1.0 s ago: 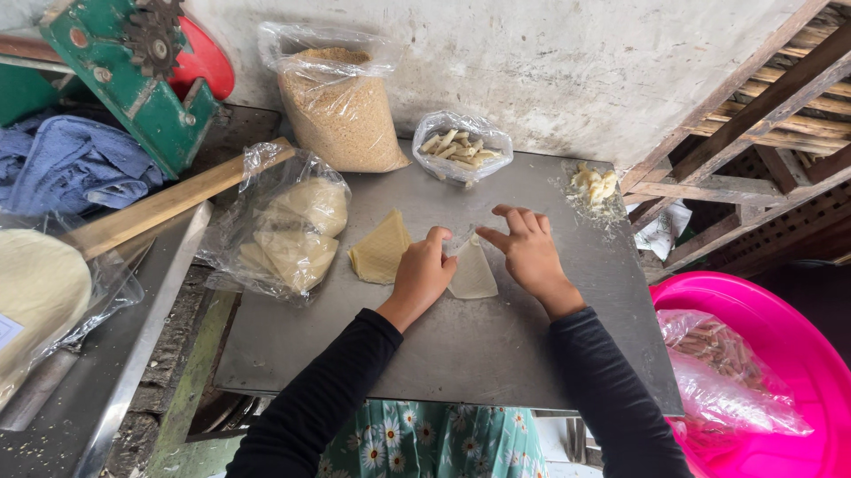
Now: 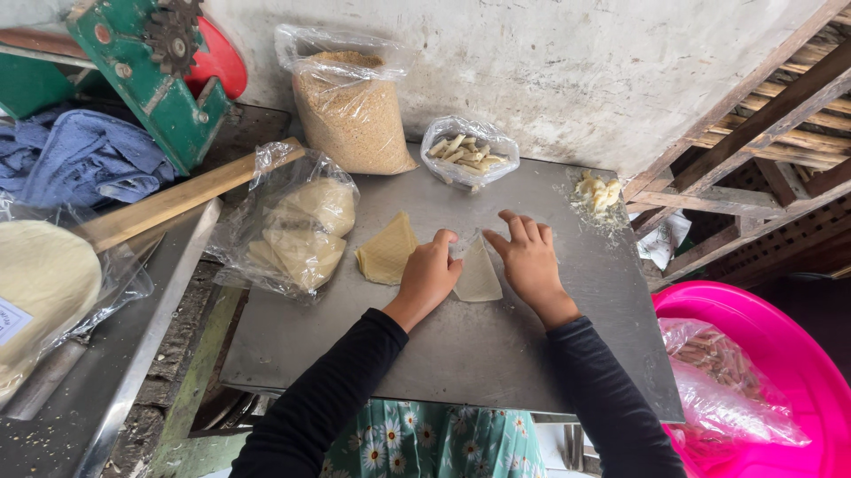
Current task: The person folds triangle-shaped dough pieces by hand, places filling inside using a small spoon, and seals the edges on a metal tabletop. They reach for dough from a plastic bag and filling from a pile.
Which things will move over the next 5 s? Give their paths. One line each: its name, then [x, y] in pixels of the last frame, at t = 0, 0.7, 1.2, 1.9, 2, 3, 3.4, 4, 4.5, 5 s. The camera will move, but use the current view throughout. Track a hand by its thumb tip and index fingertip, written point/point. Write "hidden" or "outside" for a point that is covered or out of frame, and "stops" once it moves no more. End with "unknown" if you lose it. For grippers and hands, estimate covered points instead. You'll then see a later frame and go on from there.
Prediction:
clear plastic spoon: [476, 236] [477, 238] [435, 92] [375, 48] [377, 46] [386, 59] [391, 61] [475, 129] [512, 271] [499, 279]
left hand: [461, 260]/[453, 238] [462, 260]/[453, 239] [463, 257]/[451, 237] [458, 269]/[448, 240] [458, 269]/[447, 241] [459, 270]/[448, 242] [459, 269]/[448, 243] [452, 276]/[452, 248] stops
right hand: [508, 251]/[485, 232] [519, 250]/[494, 242] [457, 120]/[461, 90] [409, 34]/[411, 25] [412, 32]/[413, 24] [416, 50]/[418, 43] [421, 52]/[424, 46] [511, 127]/[520, 120] [543, 273]/[546, 264] [534, 286]/[521, 273]

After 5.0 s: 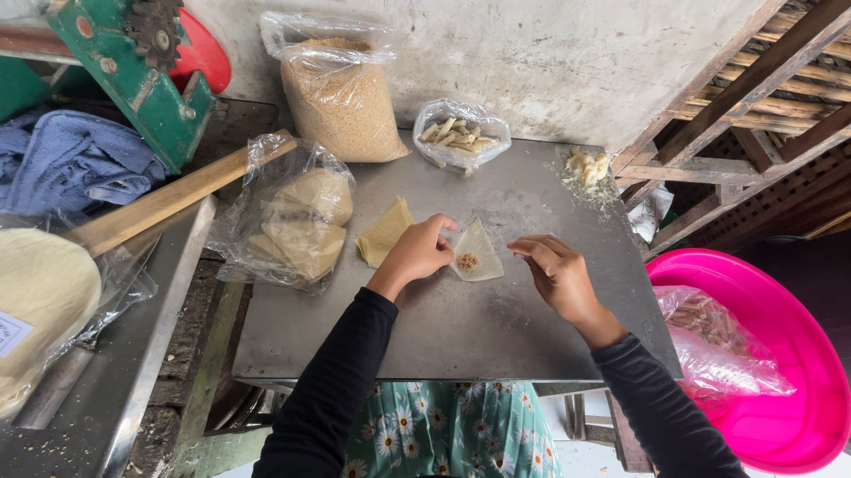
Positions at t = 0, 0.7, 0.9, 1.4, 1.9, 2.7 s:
clear plastic spoon: [493, 254] [503, 262] [547, 237] [571, 246] stops
left hand: [450, 254]/[452, 228] [458, 252]/[457, 225] [464, 247]/[461, 227] [472, 263]/[472, 232] [468, 264]/[473, 234] [459, 278]/[473, 228]
right hand: [527, 258]/[515, 246] [549, 281]/[525, 263] [577, 249]/[581, 242] [596, 257]/[607, 244] [506, 265]/[499, 247] [477, 263]/[473, 241]

